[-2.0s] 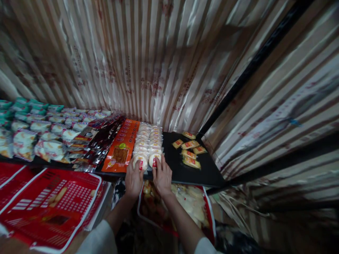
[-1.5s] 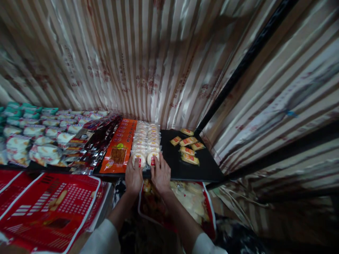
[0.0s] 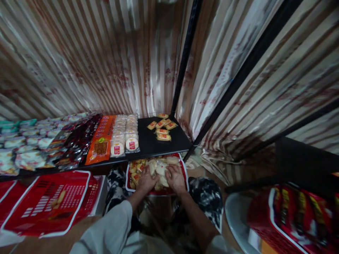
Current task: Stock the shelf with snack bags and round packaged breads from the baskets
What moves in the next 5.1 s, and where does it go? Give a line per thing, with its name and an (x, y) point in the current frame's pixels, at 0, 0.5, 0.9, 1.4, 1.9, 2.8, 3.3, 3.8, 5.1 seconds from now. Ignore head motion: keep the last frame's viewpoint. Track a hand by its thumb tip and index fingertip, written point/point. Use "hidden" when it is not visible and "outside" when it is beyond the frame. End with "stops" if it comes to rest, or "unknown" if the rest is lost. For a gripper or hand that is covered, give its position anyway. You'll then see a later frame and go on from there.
round white packaged bread with red label: hidden hidden (145, 181) (138, 182) (131, 161) (133, 148) (132, 147) stops
right hand: (167, 171)/(166, 168) (166, 172)/(163, 167) (158, 179)/(156, 172) (141, 178)/(140, 176) (134, 159)/(135, 158) (137, 147)/(138, 147) (134, 147)/(138, 145) (134, 148)/(139, 145) (159, 169)/(157, 165)

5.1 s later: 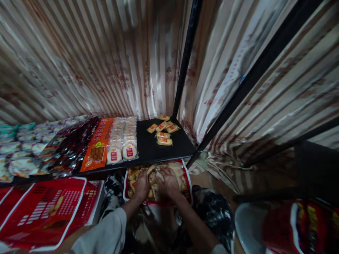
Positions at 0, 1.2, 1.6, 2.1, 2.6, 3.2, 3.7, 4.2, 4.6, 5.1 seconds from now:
round white packaged bread with red label: (151, 171) (149, 189) (130, 180) (113, 162) (114, 158) stops
right hand: (159, 177)/(157, 172) (155, 188)/(157, 182) (130, 178)/(134, 173) (115, 158)/(116, 155) (118, 153)/(118, 147) (126, 152)/(128, 144) (127, 152)/(128, 143) (158, 168)/(157, 163) (167, 186)/(164, 176) (171, 176)/(166, 174)

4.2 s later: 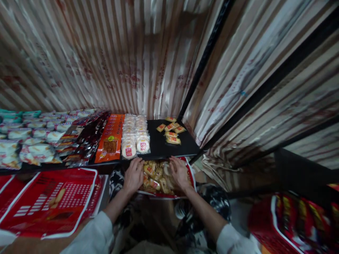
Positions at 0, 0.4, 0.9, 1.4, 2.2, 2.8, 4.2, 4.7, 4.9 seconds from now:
round white packaged bread with red label: hidden (169, 171) (173, 173) (171, 173) (162, 184) (148, 154) (145, 149) (144, 148) (142, 147)
left hand: (140, 169)/(145, 162) (163, 186)/(168, 178) (168, 180)/(169, 169) (166, 172)/(164, 169) (160, 178)/(162, 175) (141, 161)/(142, 151) (144, 160)/(144, 149) stops
right hand: (170, 163)/(168, 159) (176, 180)/(173, 172) (181, 171)/(176, 169) (180, 170)/(175, 170) (169, 179)/(167, 175) (151, 154)/(151, 152) (148, 147)/(149, 145) (147, 146)/(151, 138) (142, 145)/(141, 138)

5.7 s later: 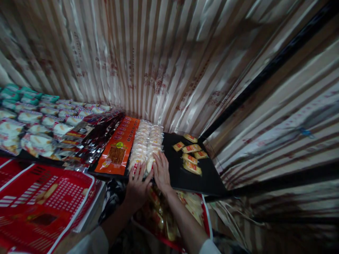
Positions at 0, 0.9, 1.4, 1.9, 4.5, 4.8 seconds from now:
left hand: (151, 182)/(153, 170) (149, 178)/(153, 170) (154, 173)/(153, 160) (153, 172)/(152, 159) unknown
right hand: (154, 164)/(153, 155) (154, 164)/(157, 153) (158, 164)/(162, 153) (156, 165)/(161, 153) (169, 130)/(164, 129) (174, 136)/(169, 134)

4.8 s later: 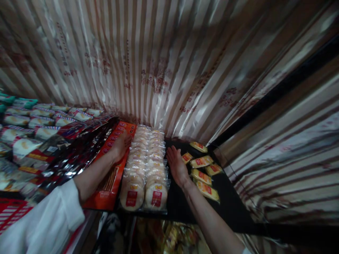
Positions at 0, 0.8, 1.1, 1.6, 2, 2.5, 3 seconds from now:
left hand: (125, 131)/(133, 134) (123, 144)/(129, 143) (126, 146)/(133, 144) (137, 201)/(133, 176) (136, 198)/(134, 178) (136, 199)/(138, 180) (154, 200)/(154, 182)
right hand: (180, 148)/(173, 144) (181, 164)/(173, 156) (176, 163)/(168, 156) (159, 194)/(173, 175) (155, 191)/(167, 174) (155, 189)/(168, 174) (164, 187)/(170, 173)

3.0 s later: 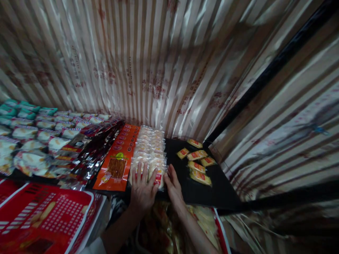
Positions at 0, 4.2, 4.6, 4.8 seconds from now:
right hand: (165, 173)/(170, 164) (165, 136)/(158, 135) unknown

